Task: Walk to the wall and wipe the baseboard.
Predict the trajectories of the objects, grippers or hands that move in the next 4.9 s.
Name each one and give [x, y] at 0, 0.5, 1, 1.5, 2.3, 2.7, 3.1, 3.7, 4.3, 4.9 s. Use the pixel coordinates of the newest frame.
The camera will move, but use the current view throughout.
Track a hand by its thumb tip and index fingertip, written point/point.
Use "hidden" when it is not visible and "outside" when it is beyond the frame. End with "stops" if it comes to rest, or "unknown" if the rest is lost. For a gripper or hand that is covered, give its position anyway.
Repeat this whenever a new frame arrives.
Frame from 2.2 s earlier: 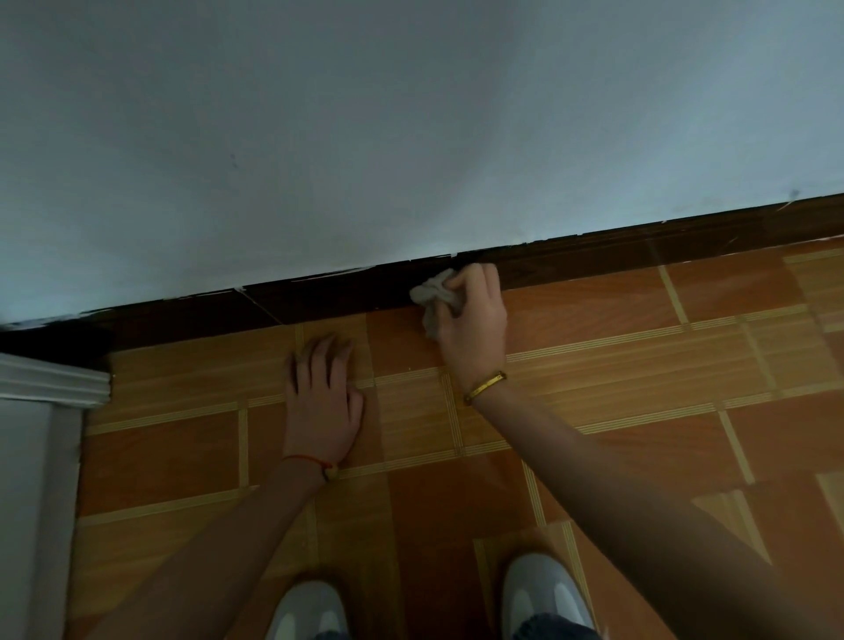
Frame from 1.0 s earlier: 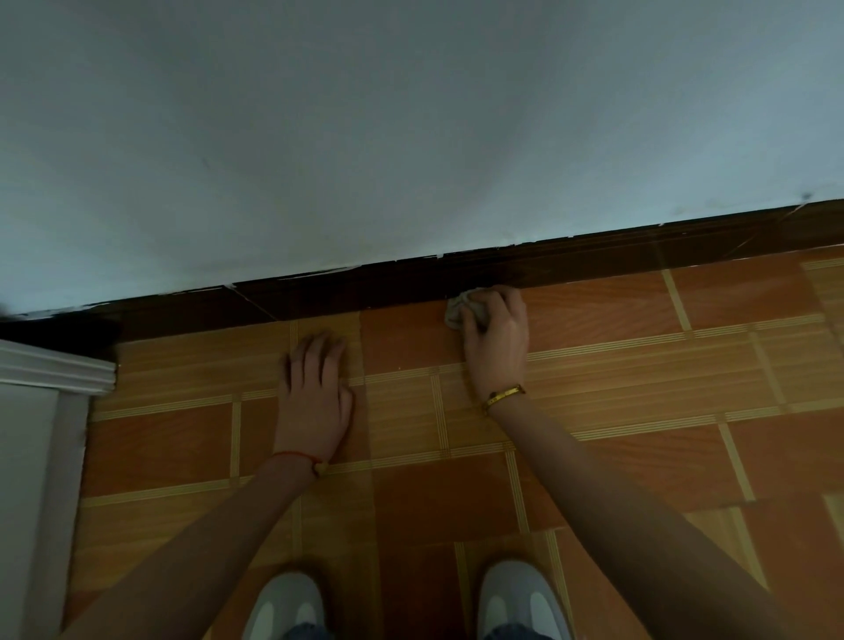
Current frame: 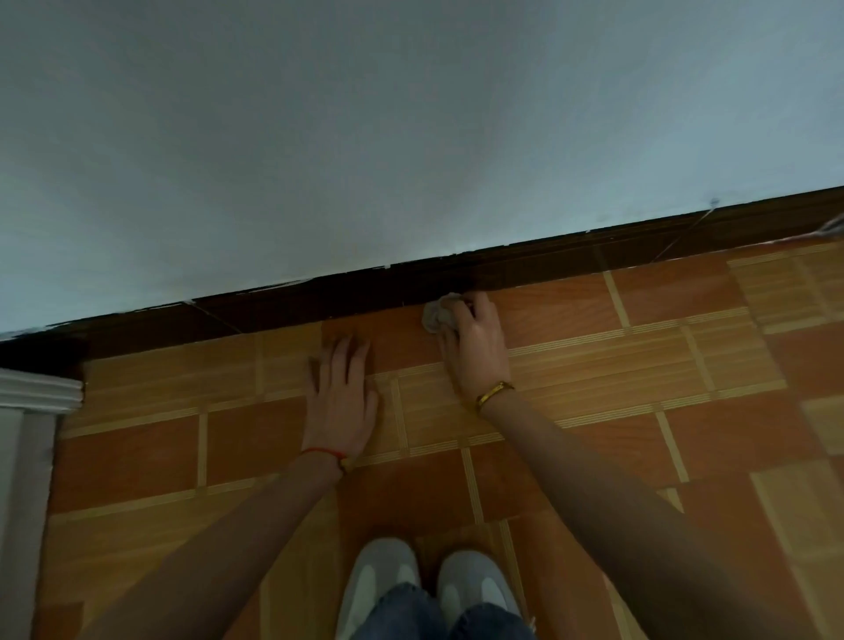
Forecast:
crumpled gray cloth: [442, 314] [406, 320] [430, 305] [414, 293] [489, 274] [423, 291] [519, 284] [505, 297] [517, 297] [560, 292]
left hand: [367, 384]/[362, 346] [368, 370]/[362, 337] [369, 372]/[362, 336] [370, 372]/[362, 336] [369, 373]/[362, 336] [370, 373]/[362, 336] [369, 373]/[362, 336] [368, 373]/[361, 336] [413, 365]/[410, 331] [447, 354]/[445, 322]
right hand: [455, 330]/[451, 304] [420, 333]/[412, 313] [436, 300]/[448, 289] [422, 288]/[433, 282] [497, 269]/[511, 267] [428, 289]/[439, 286] [524, 282]/[537, 276] [511, 299]/[519, 285] [528, 305]/[526, 288] [574, 296]/[569, 280]

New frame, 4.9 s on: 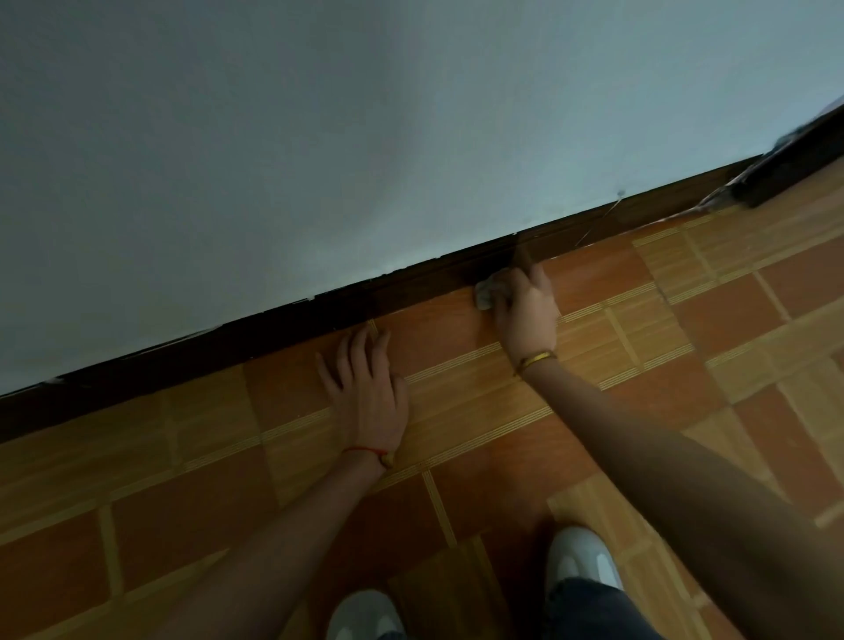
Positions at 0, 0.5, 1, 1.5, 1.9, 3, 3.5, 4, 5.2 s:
crumpled gray cloth: [493, 292] [513, 271] [526, 259] [512, 263] [453, 280] [450, 287] [454, 297] [517, 258] [485, 281]
left hand: [391, 374]/[383, 338] [391, 372]/[380, 339] [392, 370]/[379, 339] [404, 384]/[390, 351] [416, 377]/[401, 343] stops
right hand: [507, 294]/[500, 279] [518, 267]/[532, 259] [528, 253]/[543, 252] [515, 256]/[529, 256] [453, 279]/[463, 273] [447, 291]/[462, 278] [453, 300]/[471, 286] [517, 254]/[537, 250] [486, 282]/[502, 272]

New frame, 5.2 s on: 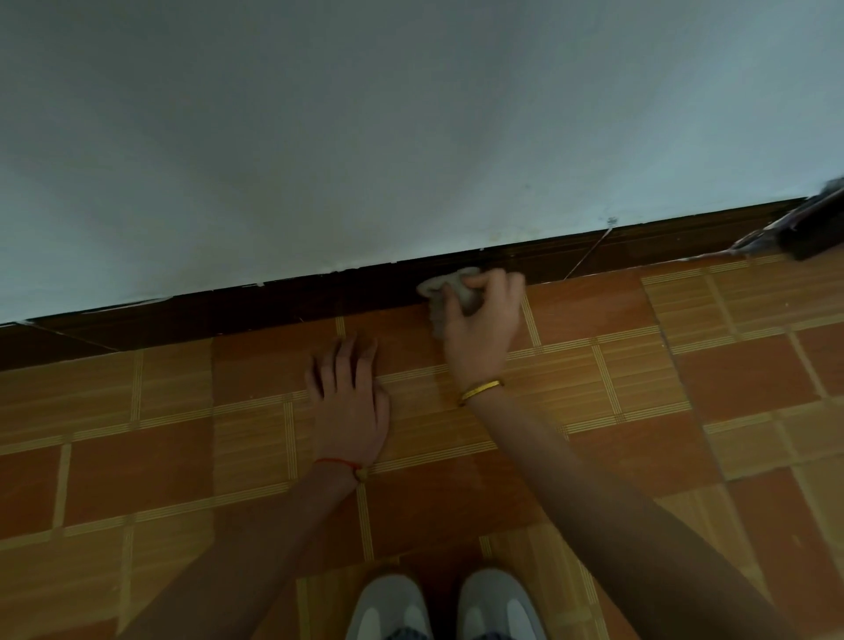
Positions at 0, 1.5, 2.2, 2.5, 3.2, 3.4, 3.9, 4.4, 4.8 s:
crumpled gray cloth: [450, 294] [452, 307] [517, 303] [472, 313] [510, 303] [549, 296] [562, 276] [588, 260] [483, 283]
right hand: [452, 296]/[468, 288] [464, 317]/[466, 298] [516, 304]/[531, 292] [477, 311]/[483, 308] [522, 316]/[526, 295] [560, 302]/[568, 286] [569, 273]/[585, 266] [592, 253]/[613, 251] [487, 276]/[501, 272]

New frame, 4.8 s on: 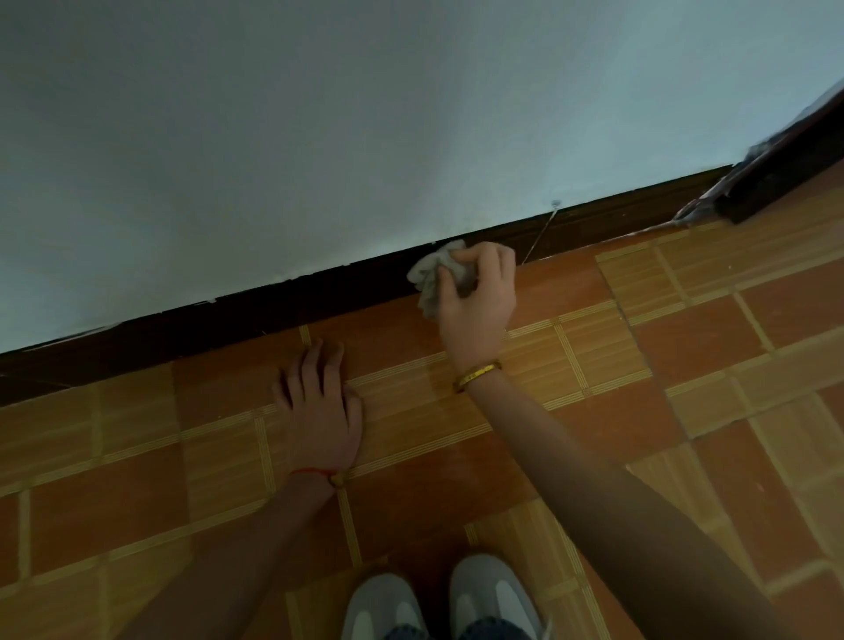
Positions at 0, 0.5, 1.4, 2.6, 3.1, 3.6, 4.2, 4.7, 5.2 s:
crumpled gray cloth: [439, 274] [460, 278] [484, 269] [443, 303] [528, 273] [574, 239] [543, 247] [575, 241] [570, 253]
left hand: [345, 386]/[333, 352] [344, 386]/[334, 352] [344, 385]/[334, 351] [371, 377]/[365, 345] [433, 364]/[429, 333] [434, 364]/[428, 332] [437, 362]/[428, 331] [436, 363]/[423, 334] [448, 359]/[429, 335]
right hand: [442, 267]/[455, 262] [465, 273]/[479, 269] [492, 259]/[507, 258] [457, 316]/[449, 293] [542, 284]/[543, 261] [578, 229]/[595, 227] [551, 241]/[568, 236] [576, 236]/[592, 230] [572, 248]/[587, 242]

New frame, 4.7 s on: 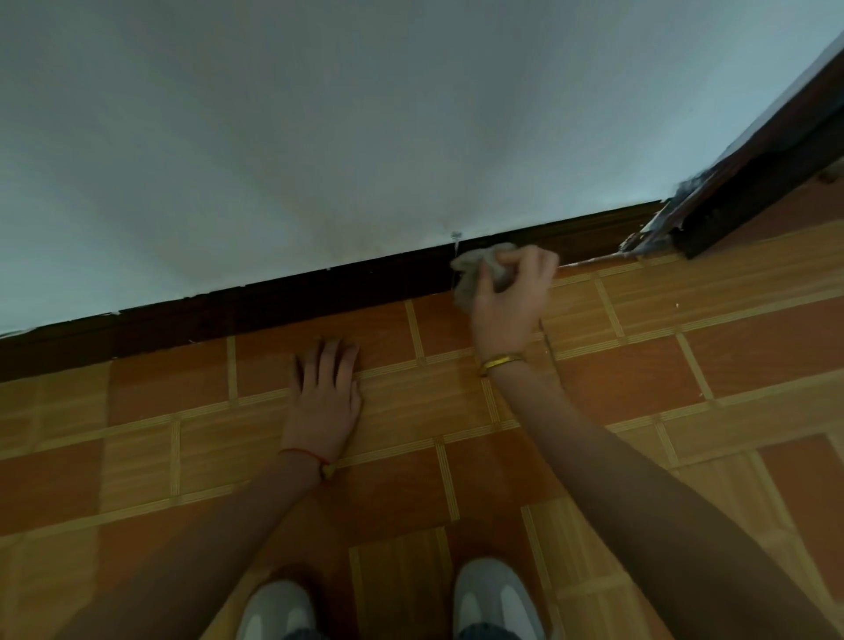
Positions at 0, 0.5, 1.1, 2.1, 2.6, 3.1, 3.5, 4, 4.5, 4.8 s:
crumpled gray cloth: [481, 272] [484, 282] [423, 275] [507, 263] [505, 280] [476, 283] [482, 264] [491, 279] [507, 267] [534, 259]
right hand: [484, 266]/[497, 261] [487, 277]/[500, 272] [431, 268]/[444, 268] [509, 255]/[525, 254] [507, 278]/[519, 271] [483, 281]/[495, 274] [486, 259]/[500, 256] [498, 275]/[509, 269] [511, 263]/[524, 258] [542, 246]/[561, 238]

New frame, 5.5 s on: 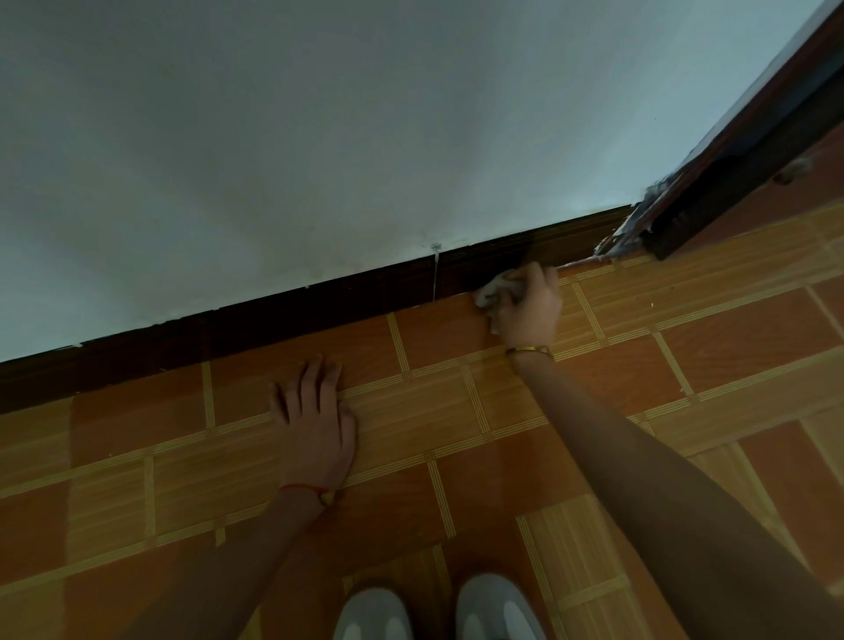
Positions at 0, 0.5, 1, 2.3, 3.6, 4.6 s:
crumpled gray cloth: [500, 293] [469, 303] [485, 302] [593, 247] [517, 264] [606, 260]
left hand: [341, 402]/[334, 369] [361, 390]/[352, 358] [442, 370]/[436, 340] [445, 366]/[436, 337] [455, 360]/[438, 335] [455, 361]/[438, 335]
right hand: [508, 295]/[510, 278] [482, 306]/[480, 288] [499, 306]/[496, 288] [599, 237]/[615, 233] [526, 257]/[538, 254] [611, 257]/[624, 250]

